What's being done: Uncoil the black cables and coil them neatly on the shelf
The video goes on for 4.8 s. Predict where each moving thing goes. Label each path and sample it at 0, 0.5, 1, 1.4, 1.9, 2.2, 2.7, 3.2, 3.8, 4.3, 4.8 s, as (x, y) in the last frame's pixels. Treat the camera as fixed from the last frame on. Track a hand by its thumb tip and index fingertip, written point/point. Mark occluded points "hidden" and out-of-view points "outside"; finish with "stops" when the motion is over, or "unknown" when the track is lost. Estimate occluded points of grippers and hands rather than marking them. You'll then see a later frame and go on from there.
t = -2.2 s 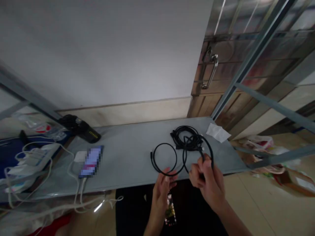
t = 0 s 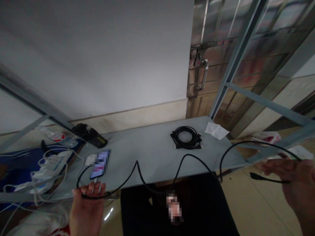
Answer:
black cable: (172, 187) (163, 168) (152, 165) (147, 156) (148, 153) (148, 153) (148, 153) (148, 153) (150, 153) (147, 151) (147, 152)
black cable: (186, 137) (186, 137) (186, 137) (186, 137) (186, 137) (186, 137) (186, 137) (186, 137) (186, 137) (186, 136) (200, 122)
left hand: (77, 187)/(84, 193) (125, 173)/(131, 174) (146, 169)/(148, 168) (139, 157)/(140, 158) (137, 161)/(132, 157) (135, 162)/(133, 160) (140, 162)/(137, 160) (146, 163)/(148, 156) (156, 167)/(154, 158) (153, 163)/(151, 161) (152, 164)/(151, 160)

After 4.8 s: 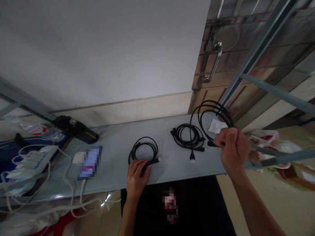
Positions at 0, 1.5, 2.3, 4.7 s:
black cable: (212, 123) (189, 158) (178, 178) (187, 181)
left hand: (150, 166)/(148, 162) (174, 199)/(177, 198) (165, 194)/(166, 181) (109, 189)/(112, 179)
right hand: (231, 128)/(224, 140) (208, 176)/(197, 180) (182, 196)/(172, 187) unknown

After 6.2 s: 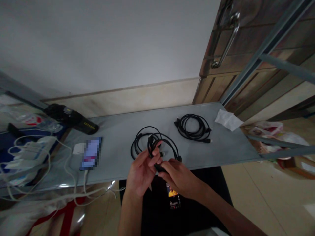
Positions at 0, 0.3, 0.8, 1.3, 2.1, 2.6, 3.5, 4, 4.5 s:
black cable: (162, 152) (153, 139) (149, 141) (149, 144) (149, 143) (147, 141) (144, 140) (143, 142) (142, 142)
left hand: (153, 148)/(158, 144) (144, 139)/(145, 137) (140, 143)/(136, 136) (140, 144)/(135, 133) (145, 147)/(145, 137) (152, 149)/(152, 147) (153, 148)/(150, 145) (152, 148)/(149, 145) (149, 147)/(147, 145)
right hand: (158, 176)/(157, 168) (156, 157)/(157, 159) (156, 153)/(155, 149) (154, 167)/(155, 151) (158, 148)/(152, 148) (157, 145)/(153, 140) (187, 138)/(188, 134) (190, 137)/(191, 137) (191, 136)/(193, 135)

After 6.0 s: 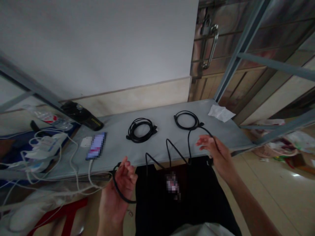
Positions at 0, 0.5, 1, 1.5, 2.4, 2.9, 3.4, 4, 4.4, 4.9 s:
black cable: (169, 157) (180, 167) (184, 161) (161, 173) (177, 158) (186, 146) (173, 142) (142, 126) (142, 130) (142, 129)
left hand: (123, 171)/(123, 159) (82, 175)/(74, 166) (105, 163)/(112, 165) (150, 166)/(154, 164) (176, 135)/(180, 134) (165, 142)/(169, 138) (165, 140)/(171, 138) (136, 134)/(134, 132) (137, 137)/(126, 132) (151, 141)/(150, 134)

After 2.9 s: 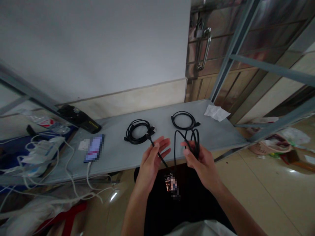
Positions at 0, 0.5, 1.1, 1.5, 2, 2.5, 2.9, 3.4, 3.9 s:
black cable: (181, 146) (169, 142) (139, 128) (139, 132) stops
left hand: (161, 143)/(165, 138) (160, 140)/(166, 138) (133, 135)/(131, 134) (134, 139)/(124, 133) (149, 142)/(148, 135) (146, 140)/(146, 135) (145, 140)/(145, 135) (146, 139)/(145, 136) (145, 139)/(143, 136)
right hand: (182, 150)/(181, 145) (166, 164)/(161, 154) (151, 137)/(148, 138) (153, 137)/(148, 137) (153, 135)/(148, 135) (151, 134)/(148, 130) (168, 130)/(168, 122) (176, 129)/(178, 129) (178, 125)/(181, 125)

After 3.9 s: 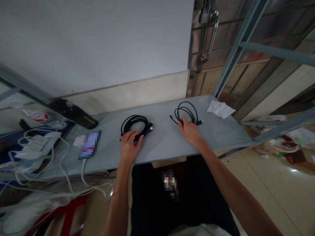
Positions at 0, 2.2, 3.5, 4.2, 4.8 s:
black cable: (187, 114) (186, 127) (170, 151) (142, 135) (135, 125)
left hand: (142, 136)/(140, 132) (56, 160)/(64, 152) (158, 144)/(166, 151) (133, 135)/(136, 132) (128, 131)/(128, 133)

